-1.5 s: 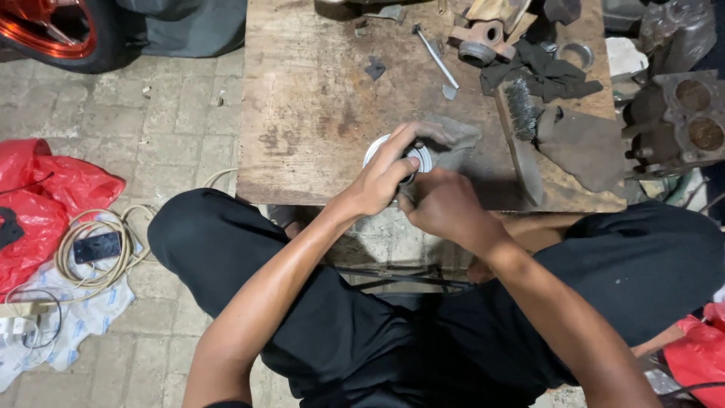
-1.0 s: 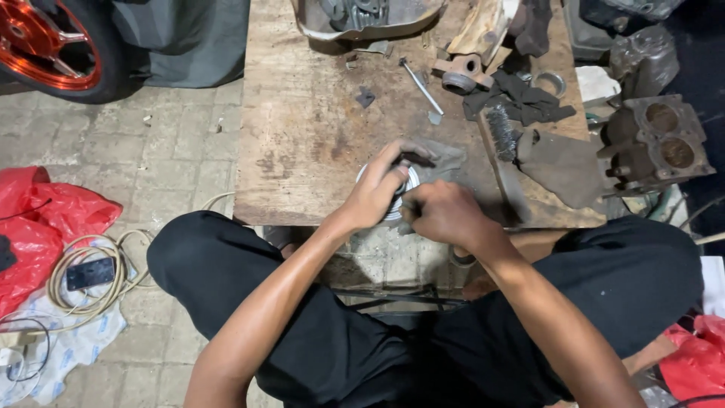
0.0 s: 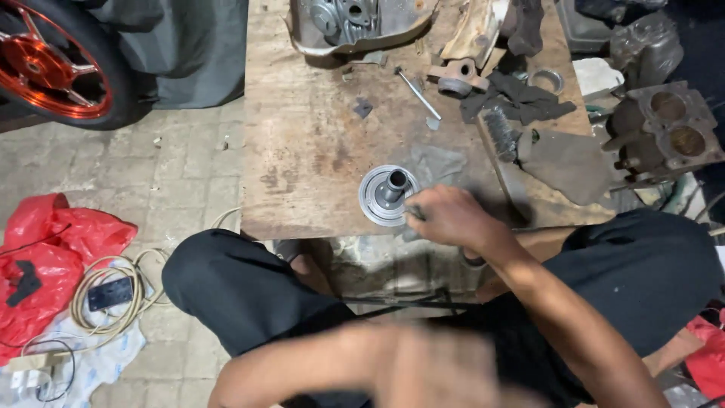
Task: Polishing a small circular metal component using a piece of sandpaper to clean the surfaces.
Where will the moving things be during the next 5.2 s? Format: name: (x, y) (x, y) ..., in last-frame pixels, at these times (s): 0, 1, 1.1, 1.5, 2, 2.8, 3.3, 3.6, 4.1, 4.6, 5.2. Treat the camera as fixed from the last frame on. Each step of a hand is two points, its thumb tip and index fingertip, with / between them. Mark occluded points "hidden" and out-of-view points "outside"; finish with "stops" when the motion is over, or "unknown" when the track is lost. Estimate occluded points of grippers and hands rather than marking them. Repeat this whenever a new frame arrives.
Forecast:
small dark piece of sandpaper: (416, 211) (406, 207) (404, 211) (407, 215) (401, 218) (407, 210) (403, 209) (416, 203) (410, 206) (401, 210) (402, 213)
left hand: (474, 394)/(520, 385) (397, 172)/(415, 136) (399, 175)/(418, 144) (388, 179)/(416, 171) (396, 189)/(411, 195) (394, 186)/(407, 181) (393, 177)/(406, 175) (393, 177)/(408, 176) (395, 177)/(408, 178) stops
right hand: (409, 218)/(411, 206) (401, 216)/(411, 209) (397, 221)/(406, 216) (397, 227)/(415, 220) (399, 227)/(412, 217) (403, 229)/(411, 219) (400, 220)/(411, 215) (417, 220)/(416, 204) (404, 217)/(416, 205) (396, 217)/(410, 212) (402, 224)/(415, 218)

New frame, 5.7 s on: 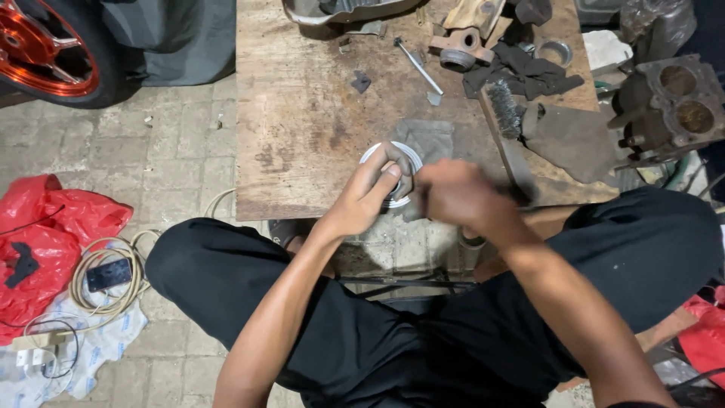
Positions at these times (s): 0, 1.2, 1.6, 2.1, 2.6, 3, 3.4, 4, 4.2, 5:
small dark piece of sandpaper: (419, 196) (415, 192) (441, 186) (440, 189) (439, 188) (435, 196) (433, 184) (435, 189) (430, 188) (408, 198)
left hand: (397, 164)/(412, 168) (397, 162)/(410, 166) (400, 165)/(412, 166) (403, 173)/(394, 163) (402, 175)/(396, 167) (401, 174)/(395, 166) (401, 173)/(401, 170) (394, 173)/(402, 177) stops
right hand: (417, 201)/(427, 197) (407, 202)/(417, 196) (440, 189)/(429, 187) (426, 181)/(442, 199) (423, 195)/(445, 196) (419, 208)/(433, 206) (419, 192)/(435, 189) (422, 197)/(435, 194) (417, 198)/(424, 181) (402, 210)/(414, 195)

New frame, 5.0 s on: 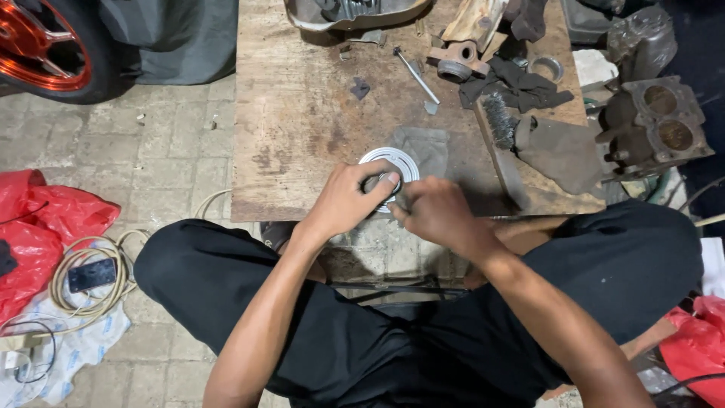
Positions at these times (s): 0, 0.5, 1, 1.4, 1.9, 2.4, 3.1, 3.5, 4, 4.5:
small dark piece of sandpaper: (402, 202) (409, 199) (414, 191) (415, 190) (401, 199) (395, 198) (394, 197) (395, 196) (402, 194) (409, 192)
right hand: (396, 213)/(408, 198) (411, 210)/(412, 202) (409, 206)/(413, 198) (410, 206)/(418, 200) (393, 194)/(404, 203) (389, 195)/(406, 206) (394, 200)/(402, 205) (400, 207)/(401, 201) (397, 212)/(403, 202) (411, 211)/(407, 199)

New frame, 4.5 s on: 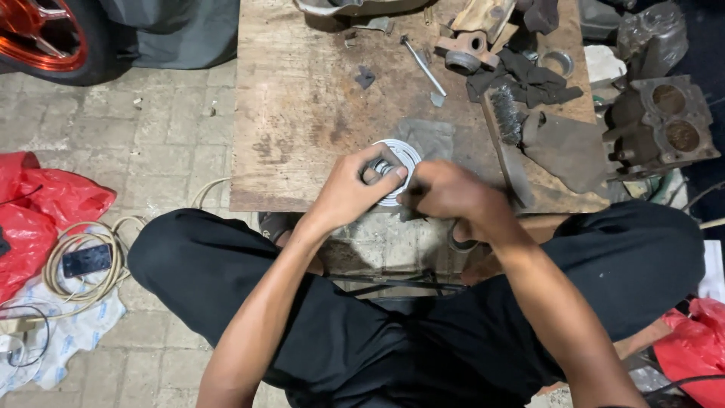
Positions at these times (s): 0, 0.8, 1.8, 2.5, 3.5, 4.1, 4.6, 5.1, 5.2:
small dark piece of sandpaper: (413, 189) (414, 187) (416, 186) (418, 191) (398, 197) (413, 187) (402, 195) stops
right hand: (415, 209)/(411, 196) (418, 210)/(414, 196) (414, 193)/(416, 194) (417, 206)/(415, 197) (396, 208)/(408, 205) (410, 208)/(417, 194) (395, 199)/(408, 195) (391, 203)/(408, 196) (396, 207)/(412, 197)

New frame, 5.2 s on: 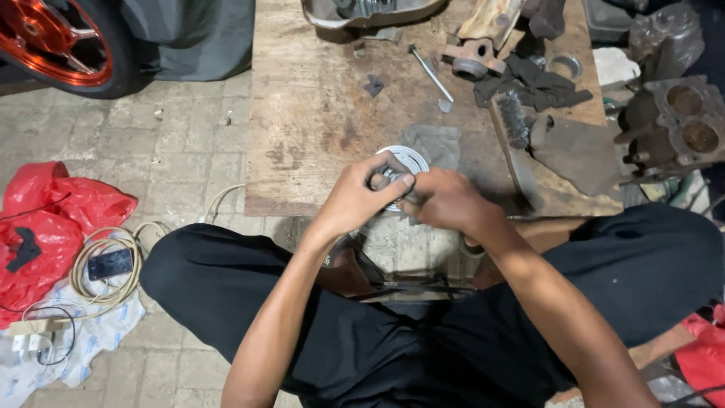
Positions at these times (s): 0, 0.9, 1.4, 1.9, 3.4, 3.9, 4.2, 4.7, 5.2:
right hand: (402, 210)/(418, 199) (410, 204)/(420, 193) (423, 211)/(423, 200) (411, 208)/(410, 204) (424, 210)/(422, 198) (418, 209)/(416, 203) (426, 213)/(425, 201) (425, 209)/(425, 202) (402, 206)/(411, 200)

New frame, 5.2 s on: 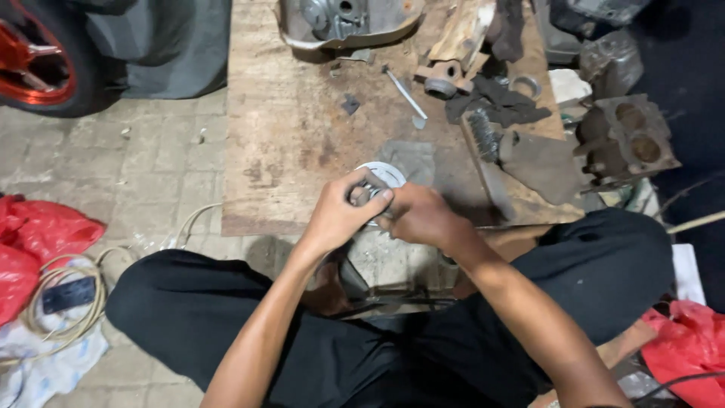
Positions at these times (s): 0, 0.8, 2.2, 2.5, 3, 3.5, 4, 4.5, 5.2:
right hand: (381, 219)/(389, 213) (380, 216)/(390, 219) (402, 220)/(400, 209) (392, 223)/(393, 215) (404, 226)/(399, 211) (396, 227)/(392, 217) (391, 225)/(384, 222) (402, 221)/(396, 220) (380, 219)/(386, 214)

